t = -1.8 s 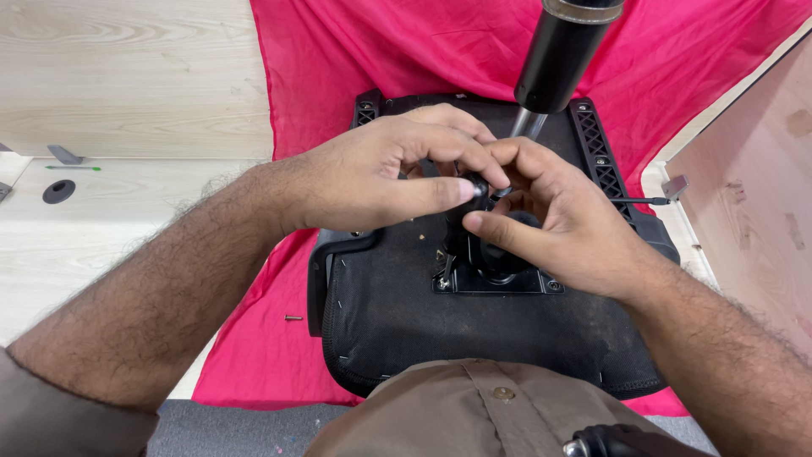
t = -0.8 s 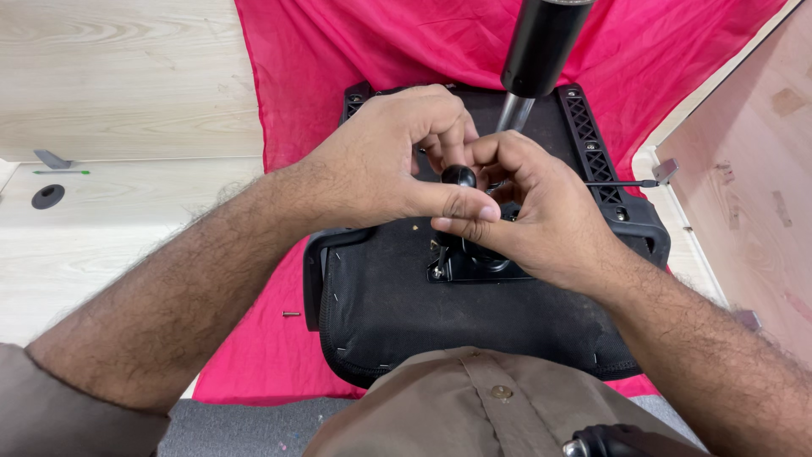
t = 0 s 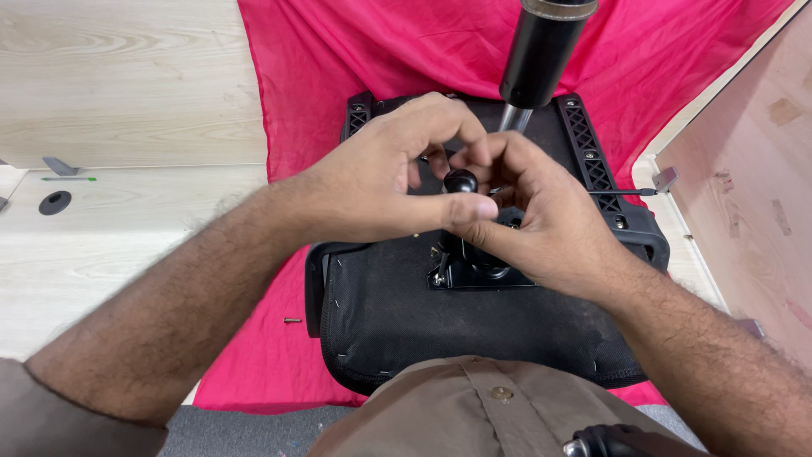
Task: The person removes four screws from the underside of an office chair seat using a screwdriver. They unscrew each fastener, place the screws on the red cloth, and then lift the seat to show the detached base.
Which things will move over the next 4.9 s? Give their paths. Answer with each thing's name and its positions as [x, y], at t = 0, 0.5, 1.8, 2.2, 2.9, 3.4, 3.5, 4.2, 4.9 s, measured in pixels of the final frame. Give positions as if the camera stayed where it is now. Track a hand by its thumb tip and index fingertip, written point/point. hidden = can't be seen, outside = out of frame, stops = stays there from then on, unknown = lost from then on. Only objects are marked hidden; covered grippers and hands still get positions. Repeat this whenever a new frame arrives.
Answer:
black-handled screwdriver: [453, 218] [456, 220] [437, 220] [439, 231] [457, 218] stops
left hand: [484, 217]/[480, 172] [485, 227]/[454, 188] [483, 184]/[451, 181] [493, 169]/[496, 157] [483, 199]/[495, 177] [489, 218]/[471, 173] [482, 201]/[489, 182] [466, 195]/[495, 177] [470, 188]/[490, 170]
right hand: [452, 220]/[459, 170] [446, 236]/[458, 164] [430, 243]/[445, 186] [444, 234]/[437, 196] [458, 215]/[460, 163] [446, 228]/[453, 169] [455, 224]/[458, 167] [459, 219]/[449, 177] [463, 219]/[454, 169]

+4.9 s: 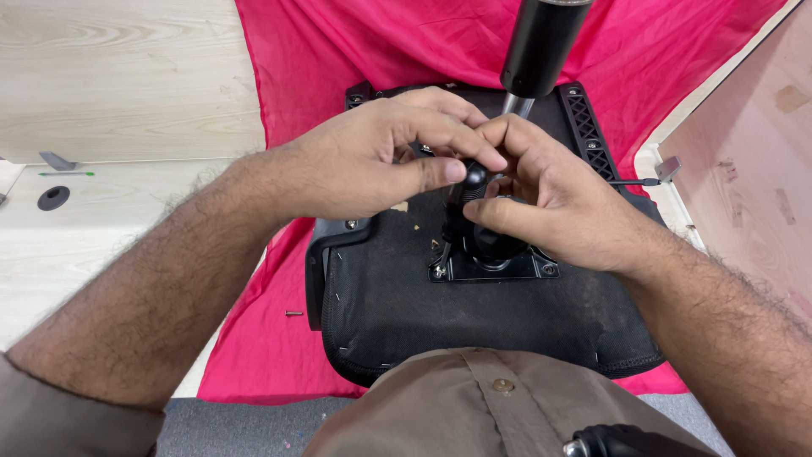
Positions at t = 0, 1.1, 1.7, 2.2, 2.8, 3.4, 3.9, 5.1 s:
black-handled screwdriver: [461, 207] [458, 204] [457, 205] [452, 202] [449, 203] [472, 197] [481, 188] [626, 221]
small metal screw: [439, 269] [439, 269] [439, 269] [439, 269] [439, 269] [439, 269] [440, 266] [294, 291]
left hand: [474, 179]/[494, 160] [476, 207]/[485, 163] [479, 220]/[484, 164] [462, 190]/[486, 149] [456, 191]/[495, 144] [450, 268]/[451, 187] [445, 276]/[437, 269] [264, 290]/[255, 294]
right hand: [465, 210]/[456, 159] [457, 217]/[453, 158] [444, 229]/[448, 161] [456, 214]/[455, 149] [460, 211]/[455, 153] [467, 208]/[466, 151] [476, 198]/[478, 138] [605, 215]/[603, 176]

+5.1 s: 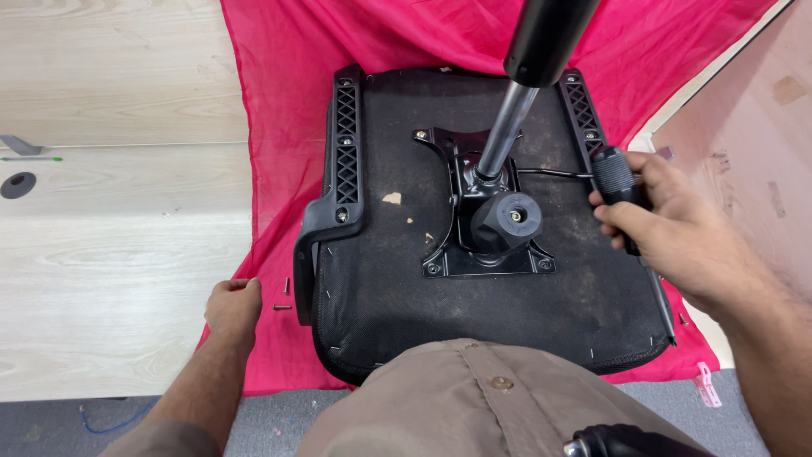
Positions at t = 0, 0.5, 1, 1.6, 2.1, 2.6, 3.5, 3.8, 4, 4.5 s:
black-handled screwdriver: [628, 218] [736, 208] [552, 212] [310, 209] [254, 221] [259, 285] [268, 289] stops
left hand: [255, 283]/[246, 287] [280, 243]/[277, 246] [478, 236]/[480, 235] [341, 186]/[330, 190] [261, 236]/[248, 228] [256, 298]/[245, 300] [315, 161]/[324, 185] [359, 142]/[361, 170] [364, 136]/[362, 161] [373, 132]/[372, 146]
right hand: [606, 210]/[604, 171] [715, 202]/[725, 176] [562, 248]/[550, 190] [580, 208]/[582, 207] [613, 205]/[610, 208] [584, 184]/[584, 187] [480, 96]/[491, 100] [476, 69]/[511, 99] [473, 71]/[507, 100] [493, 53]/[521, 82]

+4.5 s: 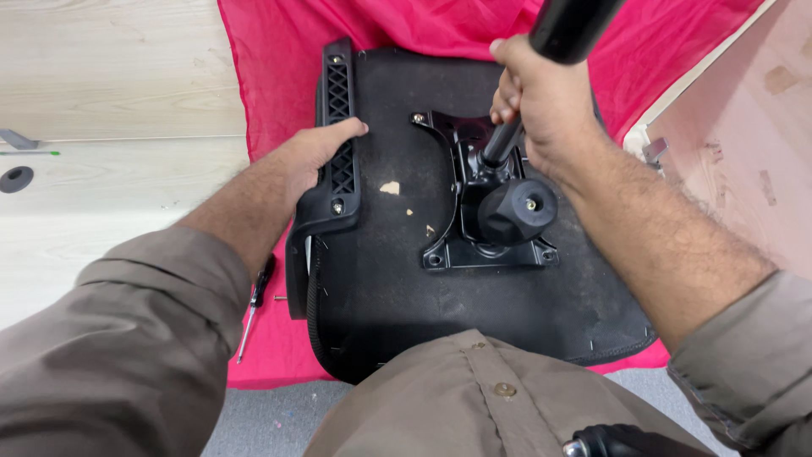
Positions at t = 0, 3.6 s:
left hand: [366, 127]/[364, 141] [499, 353]/[511, 381]
right hand: [493, 45]/[522, 77] [502, 94]/[512, 98]

